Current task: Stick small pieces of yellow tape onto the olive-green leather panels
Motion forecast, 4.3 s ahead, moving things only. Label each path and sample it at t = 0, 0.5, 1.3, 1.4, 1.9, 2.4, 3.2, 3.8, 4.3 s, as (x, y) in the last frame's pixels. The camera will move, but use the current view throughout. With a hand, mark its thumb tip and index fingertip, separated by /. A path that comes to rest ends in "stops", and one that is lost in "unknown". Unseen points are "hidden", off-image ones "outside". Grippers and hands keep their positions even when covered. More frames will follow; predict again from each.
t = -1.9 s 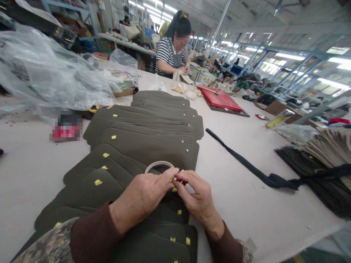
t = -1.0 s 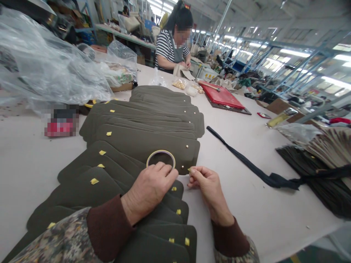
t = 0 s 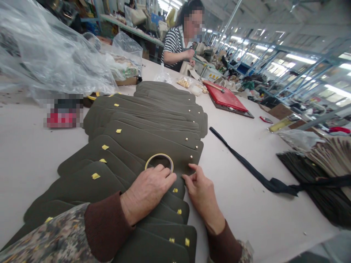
yellow tape roll: (159, 165) (159, 166) (166, 169) (166, 169) (168, 169) (157, 164) (156, 164) (161, 161) (165, 169)
left hand: (169, 183)/(170, 185) (169, 184)/(170, 186) (177, 185)/(185, 171) (176, 186)/(184, 176) (177, 183)/(177, 189) (163, 185)/(164, 187) (164, 183)/(164, 185) (168, 178)/(175, 177) (173, 185)/(182, 177)
right hand: (188, 176)/(188, 169) (185, 176)/(182, 178) (185, 184)/(179, 180) (185, 184)/(178, 185) (186, 176)/(186, 179) (188, 176)/(187, 179) (188, 184)/(186, 186) (183, 189)/(181, 195) (183, 185)/(175, 186)

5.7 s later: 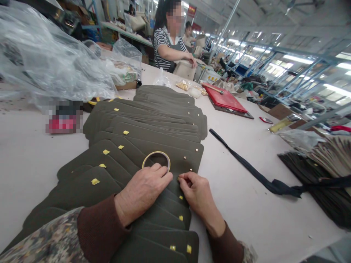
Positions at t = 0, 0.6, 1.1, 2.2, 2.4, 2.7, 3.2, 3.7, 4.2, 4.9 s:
yellow tape roll: (156, 164) (155, 164) (160, 162) (157, 160) (156, 165) (156, 166) (156, 166) (156, 166) (156, 164) (162, 168)
small yellow tape piece: hidden hidden hidden (189, 174) (185, 178) (179, 179) (180, 180) (180, 180) (180, 180) hidden
left hand: (165, 183)/(166, 184) (165, 183)/(166, 184) (169, 177)/(176, 173) (167, 178)/(170, 178) (165, 184)/(166, 185) (166, 185)/(166, 186) (166, 184)/(166, 186) (166, 184)/(166, 186) (164, 181)/(165, 183) (173, 187)/(173, 188)
right hand: (182, 179)/(178, 181) (182, 179)/(179, 182) (179, 188)/(178, 197) (189, 173)/(188, 175) (186, 177)/(184, 180) (183, 181)/(179, 183) (186, 181)/(184, 186) (180, 181)/(177, 184) (184, 182)/(181, 184) (179, 193)/(177, 201)

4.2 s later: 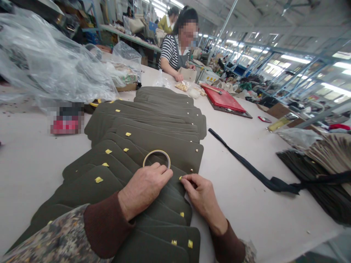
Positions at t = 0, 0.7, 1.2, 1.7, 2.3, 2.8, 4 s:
yellow tape roll: (157, 162) (163, 166) (167, 168) (168, 169) (165, 159) (164, 159) (64, 162)
left hand: (165, 179)/(166, 181) (173, 184)/(173, 185) (179, 186)/(186, 175) (179, 186)/(180, 192) (172, 178)/(173, 180) (173, 177)/(173, 179) (78, 165)/(78, 156)
right hand: (184, 179)/(181, 182) (180, 190)/(178, 198) (186, 185)/(180, 184) (185, 180)/(184, 184) (192, 178)/(191, 182) (191, 181)/(188, 179) (182, 181)/(181, 175)

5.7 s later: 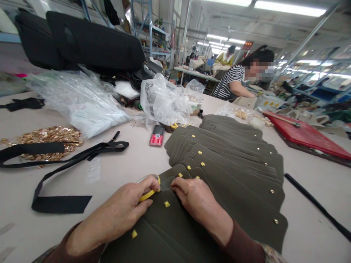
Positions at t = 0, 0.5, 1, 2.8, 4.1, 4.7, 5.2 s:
yellow tape roll: (147, 188) (146, 186) (144, 185) (254, 179) (151, 153) (135, 183) (135, 183)
stack of olive-green leather panels: (178, 230) (178, 230) (178, 230) (178, 230) (178, 230) outside outside
left hand: (149, 201)/(159, 193) (147, 201)/(156, 196) (147, 200)/(156, 194) (248, 202)/(243, 191) (155, 166)/(152, 142) outside/(133, 233) outside/(132, 241)
right hand: (176, 187)/(172, 190) (175, 184)/(174, 187) (183, 175)/(180, 176) (307, 227)/(295, 218) (267, 228)/(251, 214) (229, 209)/(223, 200) outside/(203, 250)

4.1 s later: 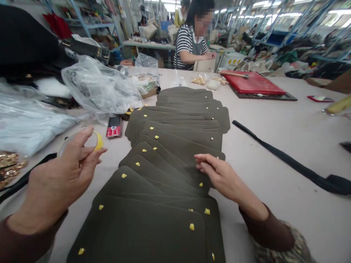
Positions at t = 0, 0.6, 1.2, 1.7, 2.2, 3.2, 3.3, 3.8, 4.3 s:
yellow tape roll: (80, 147) (82, 177) stops
stack of olive-green leather panels: (151, 216) (146, 222) (144, 226) (116, 235) (128, 254) (148, 230) (147, 232) (145, 235) (149, 225)
left hand: (96, 157)/(85, 137) outside/(98, 212) (117, 258)/(100, 217) (111, 257)/(80, 229) (109, 245)/(31, 244) outside outside outside outside
right hand: (202, 165)/(193, 160) (179, 164)/(178, 160) (155, 225)/(156, 198) (160, 262)/(129, 246) unknown

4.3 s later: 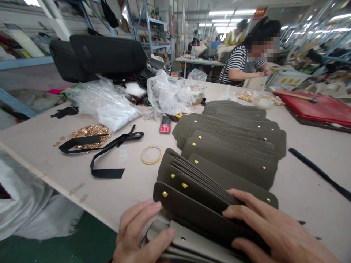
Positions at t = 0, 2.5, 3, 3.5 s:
stack of olive-green leather panels: (200, 216) (208, 218) (339, 253) outside
left hand: (160, 234)/(168, 231) (146, 200)/(158, 168) unknown

